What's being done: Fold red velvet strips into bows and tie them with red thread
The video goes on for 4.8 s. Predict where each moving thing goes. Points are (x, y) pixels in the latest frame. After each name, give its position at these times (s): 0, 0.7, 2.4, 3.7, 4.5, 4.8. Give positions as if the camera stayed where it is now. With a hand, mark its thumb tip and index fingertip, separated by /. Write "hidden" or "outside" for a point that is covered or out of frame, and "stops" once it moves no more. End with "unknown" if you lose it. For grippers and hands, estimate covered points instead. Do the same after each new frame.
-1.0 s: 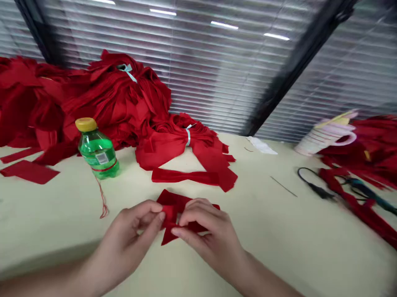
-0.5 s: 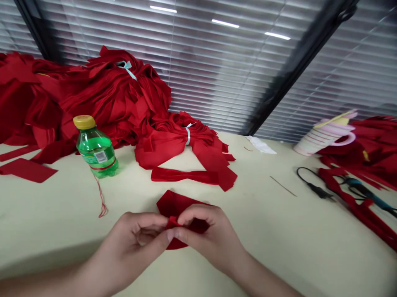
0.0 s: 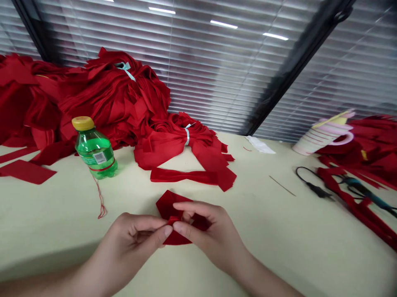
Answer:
red velvet strip: (175, 216) (174, 216) (169, 197) (164, 201) stops
left hand: (170, 230)/(168, 248) (172, 229)/(174, 233) (134, 177)/(134, 181) (131, 186)/(129, 189) stops
right hand: (176, 223)/(173, 212) (176, 226)/(176, 237) (206, 202)/(212, 200) (209, 213)/(208, 220) (210, 210)/(208, 215) (214, 211)/(210, 221)

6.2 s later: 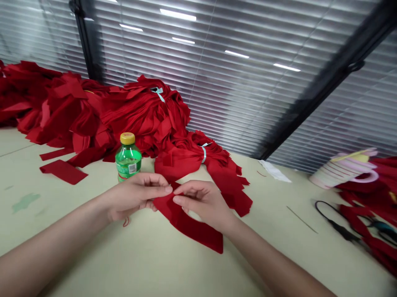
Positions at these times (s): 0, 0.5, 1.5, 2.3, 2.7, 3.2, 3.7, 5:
red velvet strip: (185, 219) (206, 238) (193, 254) (187, 250) (190, 249) (191, 250) (192, 249) (202, 253)
left hand: (178, 187)/(169, 195) (149, 170)/(143, 186) (175, 241)/(184, 249) (165, 249)/(176, 252) (176, 248)/(183, 256) (179, 248)/(182, 260) (180, 250)/(184, 263) (194, 256)/(204, 263)
right hand: (175, 199)/(177, 196) (303, 222)/(298, 226) (198, 250)/(202, 247) (200, 248)/(202, 256) (202, 257)/(195, 252) (199, 266)/(196, 247) (200, 269)/(198, 257) (210, 250)/(209, 256)

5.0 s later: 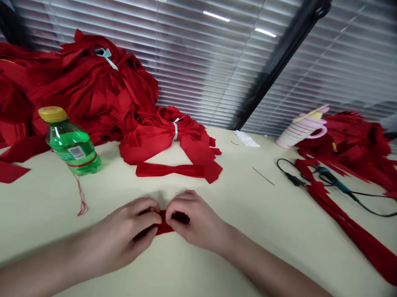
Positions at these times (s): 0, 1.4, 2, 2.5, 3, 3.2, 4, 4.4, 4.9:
red velvet strip: (163, 223) (157, 219) (159, 216) (160, 216) (161, 215) (160, 215) stops
left hand: (154, 228)/(165, 231) (157, 232)/(163, 235) (153, 224)/(153, 234) (153, 222)/(153, 230) (156, 222)/(161, 224) (157, 222)/(159, 225) (154, 222)/(160, 223) (155, 222)/(163, 223) (152, 224)/(155, 230)
right hand: (173, 218)/(169, 224) (165, 226)/(164, 231) (188, 194)/(186, 195) (189, 214)/(188, 226) (202, 213)/(199, 224) (201, 214)/(199, 225) (163, 216)/(161, 224) (166, 216)/(161, 220) (168, 213)/(162, 213)

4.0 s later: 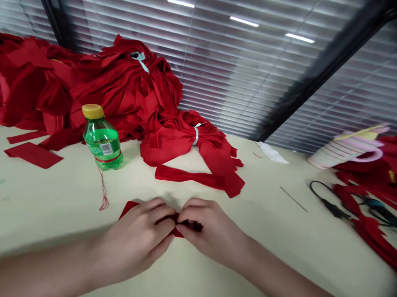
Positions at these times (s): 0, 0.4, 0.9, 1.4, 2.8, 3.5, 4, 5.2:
left hand: (174, 230)/(179, 233) (175, 231)/(182, 233) (170, 232)/(173, 239) (174, 231)/(177, 238) (173, 227)/(181, 226) (170, 227)/(179, 226) stops
right hand: (182, 225)/(179, 234) (185, 226)/(179, 229) (187, 222)/(181, 221) (183, 219)/(177, 226) (183, 229)/(177, 204) (181, 230)/(177, 218) (183, 226)/(177, 224) (185, 222)/(177, 228)

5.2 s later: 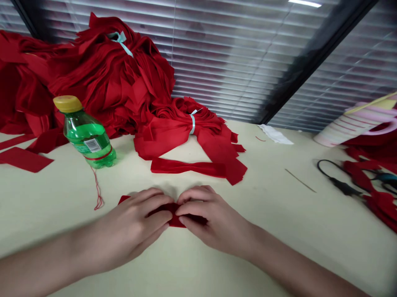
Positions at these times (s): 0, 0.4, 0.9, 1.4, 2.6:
right hand: (183, 215)/(176, 221) (183, 216)/(176, 220) (178, 225)/(181, 229) (181, 222)/(180, 227) (179, 225)/(178, 228)

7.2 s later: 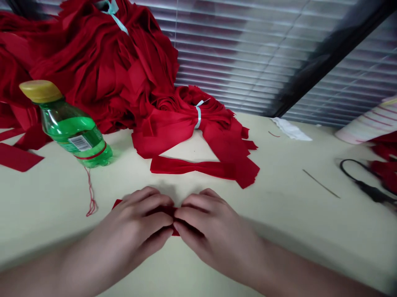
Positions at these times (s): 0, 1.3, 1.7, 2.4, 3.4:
left hand: (173, 227)/(178, 231) (165, 231)/(171, 237) (167, 225)/(170, 234) (167, 219)/(172, 228) (165, 216)/(160, 228)

